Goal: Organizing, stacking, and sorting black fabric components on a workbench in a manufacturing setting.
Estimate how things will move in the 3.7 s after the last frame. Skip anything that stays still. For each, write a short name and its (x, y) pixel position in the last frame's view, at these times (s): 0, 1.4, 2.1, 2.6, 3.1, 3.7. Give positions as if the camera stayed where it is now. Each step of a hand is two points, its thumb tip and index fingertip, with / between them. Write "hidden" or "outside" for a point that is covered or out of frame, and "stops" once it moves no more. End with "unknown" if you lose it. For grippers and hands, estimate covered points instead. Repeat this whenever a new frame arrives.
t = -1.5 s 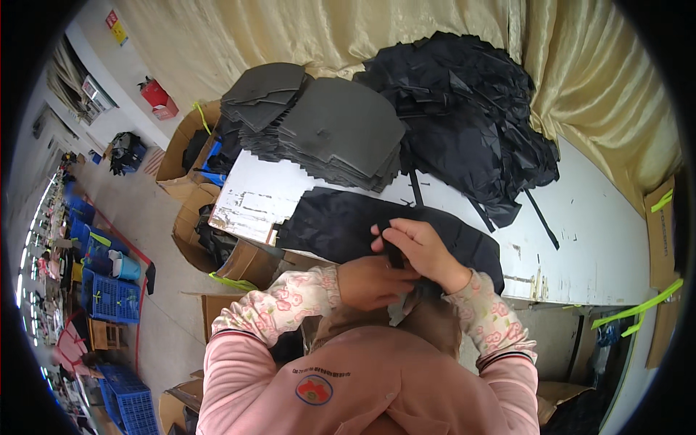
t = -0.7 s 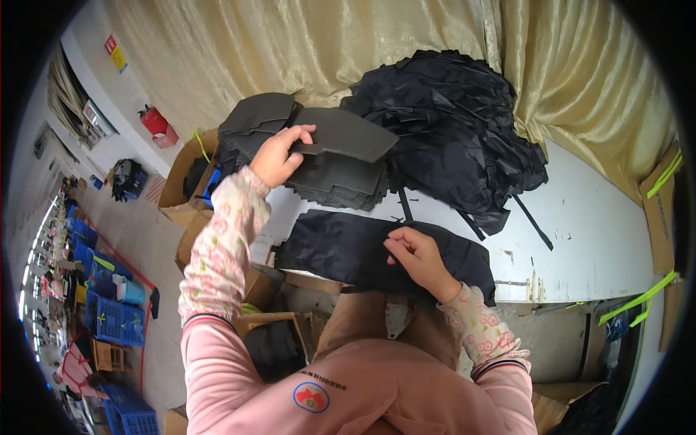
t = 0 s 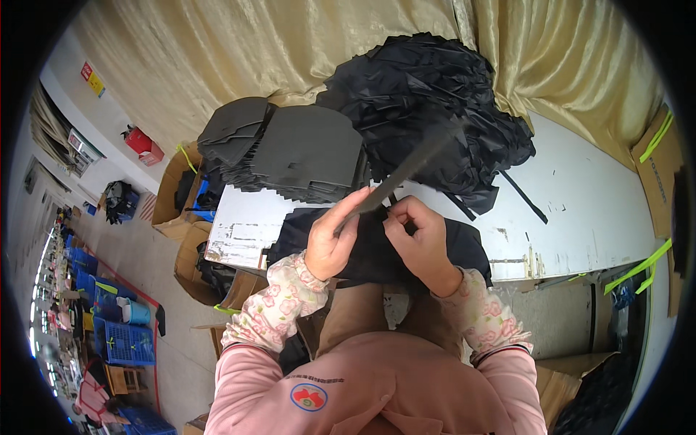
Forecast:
black fabric panel with strap: (378, 248) (362, 244) stops
dark gray foam pad: (408, 169) (433, 249) (436, 246) (440, 247) stops
black fabric panel with strap: (440, 161) (440, 161) (440, 161) (440, 161) (440, 161) (427, 152)
left hand: (354, 228)/(370, 195) (250, 239)/(242, 233) (425, 266)/(430, 257) (432, 296)/(445, 302) (422, 314)/(442, 275) (425, 295)/(435, 255)
right hand: (388, 223)/(388, 216) (466, 267)/(475, 257) (475, 256)/(479, 248) (476, 259)/(483, 247) (488, 229)/(493, 228) (466, 176)/(469, 179)

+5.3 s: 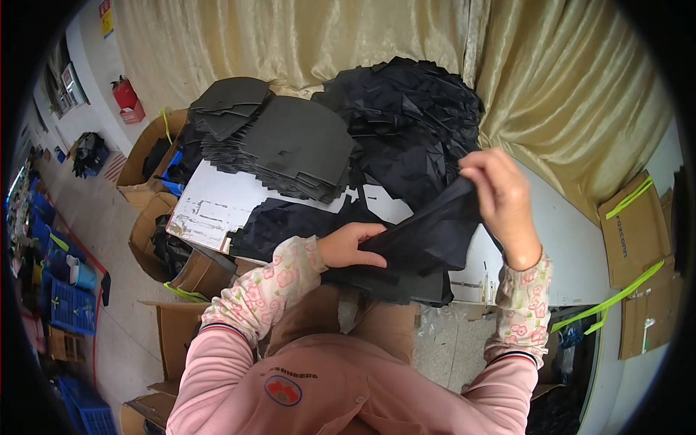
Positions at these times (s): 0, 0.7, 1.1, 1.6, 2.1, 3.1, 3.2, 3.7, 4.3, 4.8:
black fabric panel with strap: (419, 237) (361, 238) (353, 255) (344, 250) (331, 248) (327, 243) (327, 253) (318, 270) (312, 249) (324, 249)
dark gray foam pad: (299, 137) (299, 137) (299, 137) (299, 137) (299, 137) (325, 129) (347, 154) (385, 215) (382, 245) (395, 263)
left hand: (385, 259)/(394, 245) (238, 225)/(247, 213) (253, 250)/(263, 239) (250, 236)/(260, 224) (236, 215)/(240, 212) (291, 177)/(300, 153) (307, 200)/(313, 173) (316, 234)/(351, 220) (246, 203)/(241, 189) (242, 228)/(238, 224)
right hand: (471, 171)/(474, 167) (500, 242)/(498, 239) (452, 291)/(453, 289) (381, 318)/(379, 280) (382, 309)/(379, 272) (341, 233)/(343, 231) (343, 225)/(346, 223) (372, 250)/(372, 223) (418, 273)/(420, 266) (427, 287)/(435, 281)

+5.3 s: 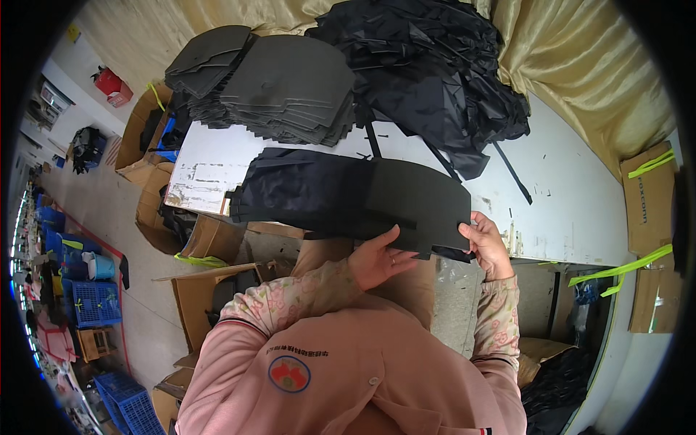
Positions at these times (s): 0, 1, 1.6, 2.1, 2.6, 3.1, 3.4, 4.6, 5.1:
black fabric panel with strap: (422, 103) (422, 103) (431, 101) (432, 97) (436, 84) (448, 47) outside (355, 189) (359, 195)
left hand: (397, 230)/(411, 232) (410, 282)/(427, 254) (394, 270)/(417, 231) (416, 164)/(390, 122) (426, 105)/(417, 86) (433, 92)/(418, 37) (438, 106)/(415, 56) (267, 210)/(272, 202) (284, 211)/(289, 204)
right hand: (461, 223)/(461, 217) (463, 225)/(469, 223) (477, 153)/(482, 150) (477, 121)/(473, 126) (521, 97)/(549, 49) outside unknown

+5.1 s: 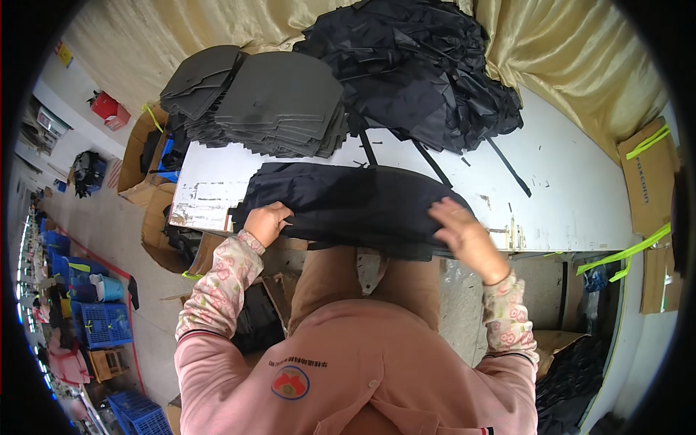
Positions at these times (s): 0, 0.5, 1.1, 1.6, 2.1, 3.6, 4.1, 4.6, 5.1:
black fabric panel with strap: (357, 203) (354, 207) (321, 214) (325, 208) (331, 210) (307, 209) (335, 204) stops
dark gray foam pad: (280, 91) (280, 91) (280, 91) (280, 91) (286, 93) (391, 191) (413, 211) (420, 206) (416, 206)
left hand: (286, 224)/(290, 217) (235, 196)/(239, 191) (275, 182)/(274, 170) (260, 146)/(257, 103) (260, 143)/(260, 114) (222, 167)/(211, 153) (220, 200)/(203, 194) (401, 238)/(419, 247) (407, 238)/(410, 225)
right hand: (444, 237)/(439, 214) (412, 283)/(397, 249) (318, 206)/(308, 161) (319, 161)/(312, 171) (320, 170)/(318, 175) (438, 205)/(438, 195) (450, 224)/(457, 216) (464, 217)/(463, 208) (456, 225)/(463, 211)

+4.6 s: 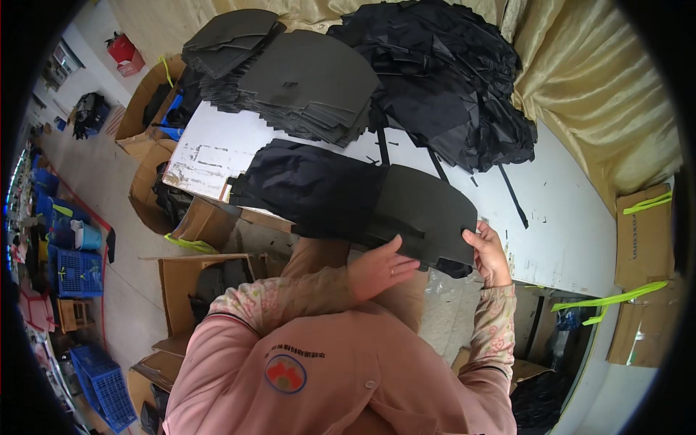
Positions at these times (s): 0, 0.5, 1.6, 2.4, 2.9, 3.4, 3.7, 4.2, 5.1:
dark gray foam pad: (425, 214) (424, 214) (435, 226) stops
black fabric panel with strap: (432, 114) (432, 114) (440, 114) (446, 100) (501, 79) (448, 118) (458, 142) (441, 152) (491, 153)
left hand: (402, 242)/(416, 254) (407, 243)/(412, 231) (388, 280)/(418, 247) (422, 138)/(412, 109) (486, 111)/(487, 59) (436, 51)/(434, 60) (450, 119)/(452, 51) (434, 97)/(436, 104) (364, 90)/(358, 71)
right hand: (465, 233)/(465, 225) (455, 239)/(464, 227) (453, 160)/(457, 152) (484, 122)/(467, 104) (602, 62)/(555, 1) (464, 118)/(489, 86) (499, 110)/(486, 93) (481, 133)/(496, 125) (533, 59)/(530, 29)

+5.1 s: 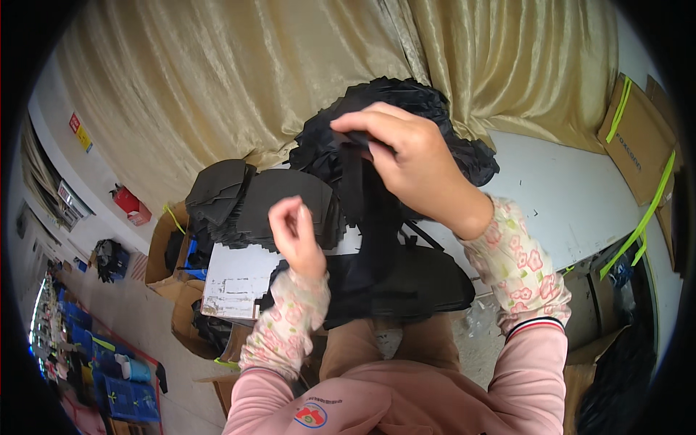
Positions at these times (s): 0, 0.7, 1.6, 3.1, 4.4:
black fabric panel with strap: (372, 217) (310, 147) (367, 275) (373, 283) (357, 286)
left hand: (309, 210)/(299, 200) (358, 225)/(345, 221) (373, 312)/(363, 285) (294, 311)/(295, 303) (266, 286)/(271, 292)
right hand: (366, 141)/(346, 129) (322, 6)/(321, 23) (464, 260)/(460, 277) (472, 295)/(479, 306) (419, 308)/(412, 305)

